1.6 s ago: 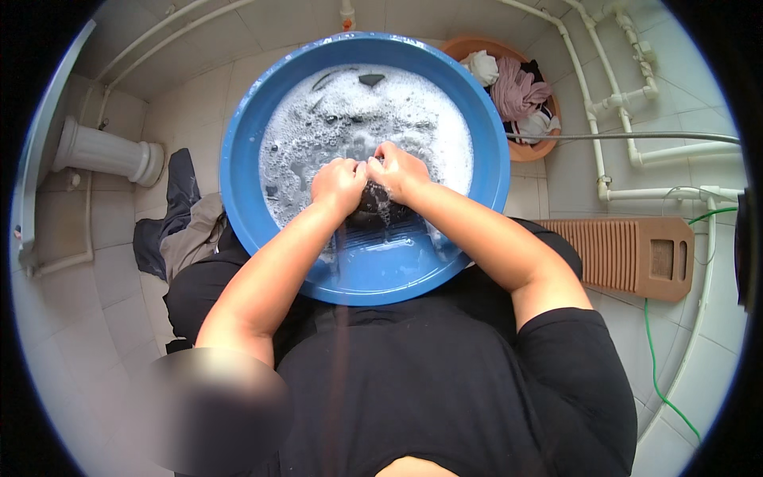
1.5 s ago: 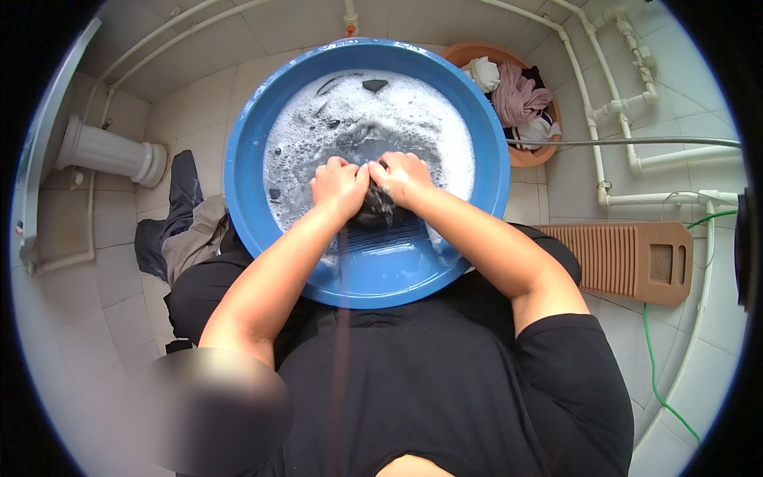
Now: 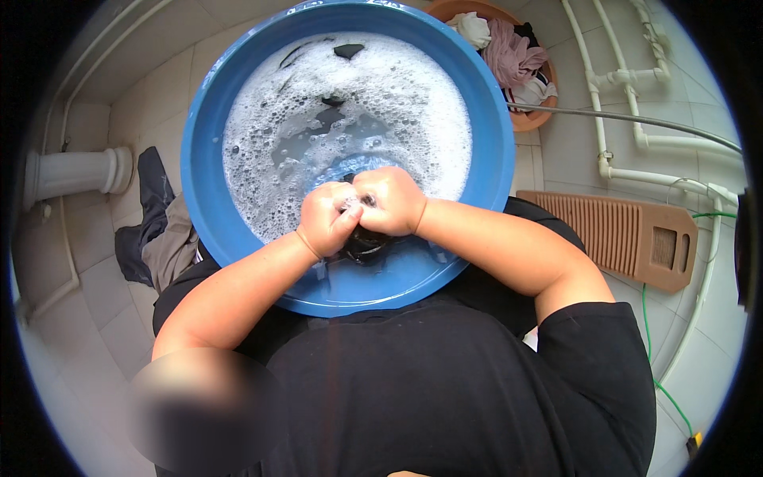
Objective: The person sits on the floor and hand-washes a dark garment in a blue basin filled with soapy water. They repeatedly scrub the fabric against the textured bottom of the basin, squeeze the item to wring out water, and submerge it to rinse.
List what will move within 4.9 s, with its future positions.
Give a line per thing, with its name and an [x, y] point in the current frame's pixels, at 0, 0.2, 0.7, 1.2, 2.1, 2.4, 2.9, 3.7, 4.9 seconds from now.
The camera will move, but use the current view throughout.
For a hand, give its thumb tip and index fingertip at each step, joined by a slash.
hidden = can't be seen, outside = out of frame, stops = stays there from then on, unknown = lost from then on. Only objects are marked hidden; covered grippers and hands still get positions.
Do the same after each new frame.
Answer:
small black garment: [362, 236] [358, 226] [388, 130] [528, 40] [501, 41] stops
larger black garment: [347, 51] [347, 51] [347, 51] [347, 51] [277, 92] [306, 61] [357, 152] [366, 224] [361, 231]
left hand: [363, 212]/[356, 209] [357, 207]/[351, 202] [261, 162]/[279, 153] [281, 162]/[290, 150] [291, 159]/[245, 133] [270, 120]/[279, 110] [267, 169]/[318, 135] [354, 202]/[350, 184] [352, 215]/[346, 213]
right hand: [358, 215]/[364, 202] [348, 202]/[349, 193] [467, 126]/[431, 117] [540, 57]/[542, 51] [249, 76]/[220, 64] outside/[251, 4] [386, 101]/[338, 114] [363, 225]/[364, 209] [359, 233]/[361, 212]

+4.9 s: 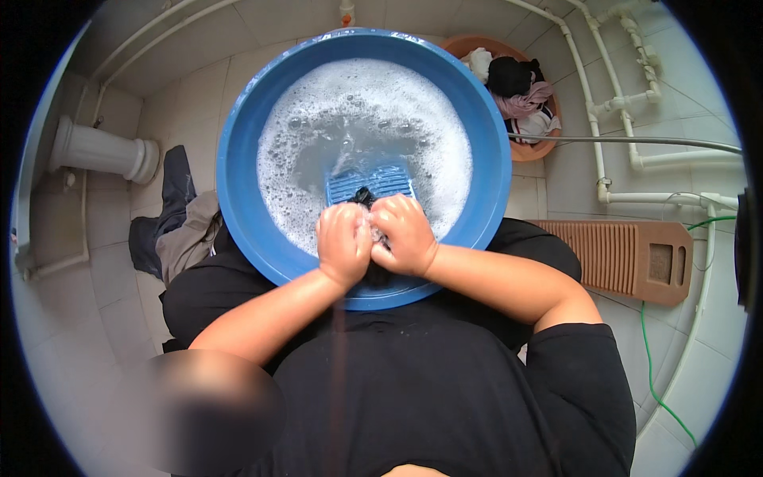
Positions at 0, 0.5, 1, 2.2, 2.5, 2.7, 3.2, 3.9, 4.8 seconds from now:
larger black garment: [372, 233] [373, 227] [370, 209] [307, 154] [307, 148] [306, 151] [308, 140] [361, 196] [365, 208]
left hand: [366, 216]/[361, 215] [366, 217]/[364, 217] [363, 217]/[357, 209] [292, 177]/[272, 172] [304, 170]/[304, 173] [315, 168]/[302, 174] [271, 148]/[296, 147] [345, 164]/[344, 176] [355, 167]/[347, 167]
right hand: [371, 232]/[373, 213] [372, 229]/[375, 210] [369, 230]/[376, 208] [328, 148]/[325, 123] [317, 148]/[310, 126] [332, 129]/[332, 117] [322, 108]/[319, 114] [367, 179]/[377, 171] [359, 178]/[374, 175]

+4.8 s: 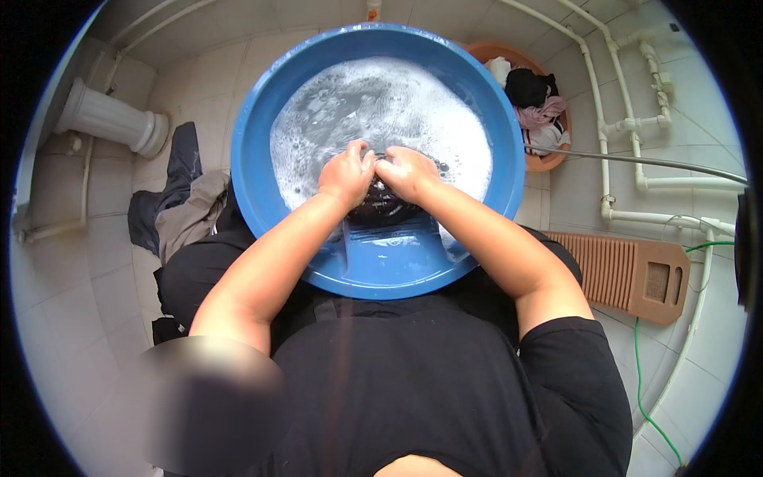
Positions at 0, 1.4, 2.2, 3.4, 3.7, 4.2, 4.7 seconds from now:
larger black garment: [380, 200] [387, 221] [344, 130] [304, 155] [333, 158] [338, 133] [370, 123]
left hand: [373, 159]/[364, 159] [387, 181]/[384, 187] [287, 151]/[276, 151] [330, 131]/[356, 138] [344, 144]/[365, 146] [340, 147]/[323, 136] [353, 159]/[323, 128]
right hand: [377, 170]/[391, 170] [379, 192]/[382, 190] [388, 86]/[395, 77] [319, 188]/[320, 177] [372, 136]/[382, 135] [371, 157]/[375, 115] [399, 81]/[376, 93]

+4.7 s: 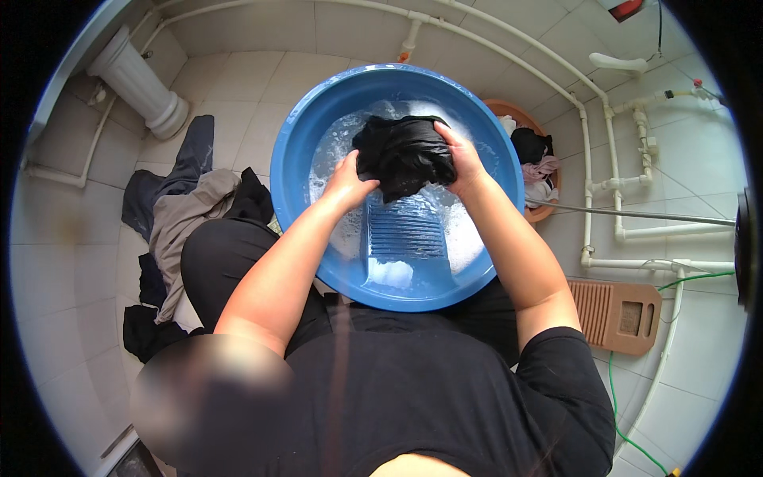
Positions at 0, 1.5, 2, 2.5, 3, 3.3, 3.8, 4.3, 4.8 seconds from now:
larger black garment: [403, 154] [377, 166] [371, 152] [371, 162] [375, 160] [373, 157] [376, 160] [379, 156] [396, 172]
left hand: [378, 183]/[354, 150] [374, 146]/[413, 171] [385, 165]/[398, 173] [379, 178]/[390, 193] [374, 160]/[389, 166] [376, 157]/[394, 163] [382, 169]/[395, 174] [375, 170]/[393, 176] [399, 200]/[395, 178]
right hand: [439, 122]/[417, 128] [396, 194]/[390, 167] [378, 212]/[376, 206] [371, 214]/[380, 220] [426, 192]/[438, 177] [426, 181]/[419, 168] [403, 173]/[401, 184] [384, 185]/[386, 198] [422, 181]/[428, 172]

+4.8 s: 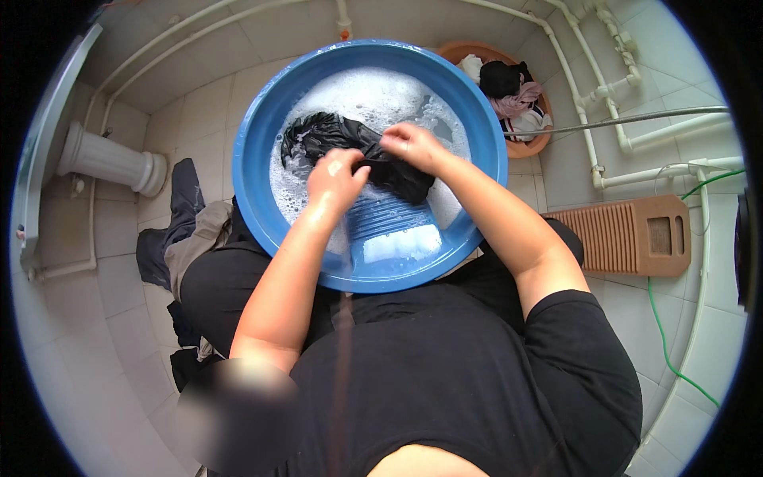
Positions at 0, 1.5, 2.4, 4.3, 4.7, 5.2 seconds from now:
larger black garment: [358, 150] [354, 169] [379, 160] [394, 168] [402, 179] [367, 155]
left hand: [369, 177]/[360, 157] [338, 156]/[357, 156] [349, 183]/[336, 176] [322, 138]/[350, 145] [335, 161]/[355, 164] [339, 156]/[317, 148]
right hand: [387, 150]/[394, 139] [348, 160]/[356, 160] [403, 144]/[416, 132] [342, 205]/[342, 191] [346, 166]/[359, 174] [374, 143]/[392, 124]

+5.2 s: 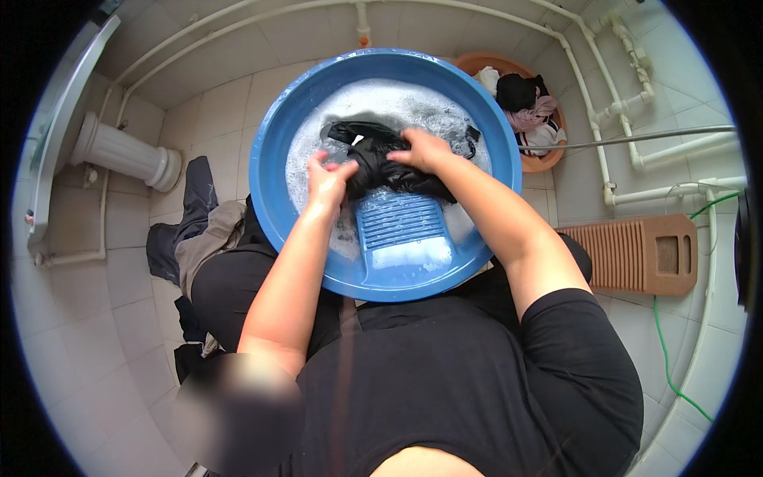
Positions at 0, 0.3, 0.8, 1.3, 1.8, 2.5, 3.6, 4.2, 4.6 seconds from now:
larger black garment: [385, 165] [396, 171] [425, 174] [391, 185] [380, 153] [393, 177] [390, 185] [381, 178] [385, 170]
left hand: [358, 164]/[335, 155] [379, 180]/[372, 182] [351, 159]/[369, 155] [349, 147]/[375, 149] [372, 188]/[339, 162] [354, 156]/[366, 164] [341, 151]/[370, 151] [378, 201]/[392, 156] [352, 168]/[342, 165]
right hand: [392, 152]/[411, 135] [399, 153]/[403, 142] [346, 194]/[360, 192] [384, 139]/[393, 147] [403, 168]/[417, 147] [403, 166]/[411, 138] [382, 140]/[392, 144] [406, 188]/[385, 181] [415, 179]/[426, 154]

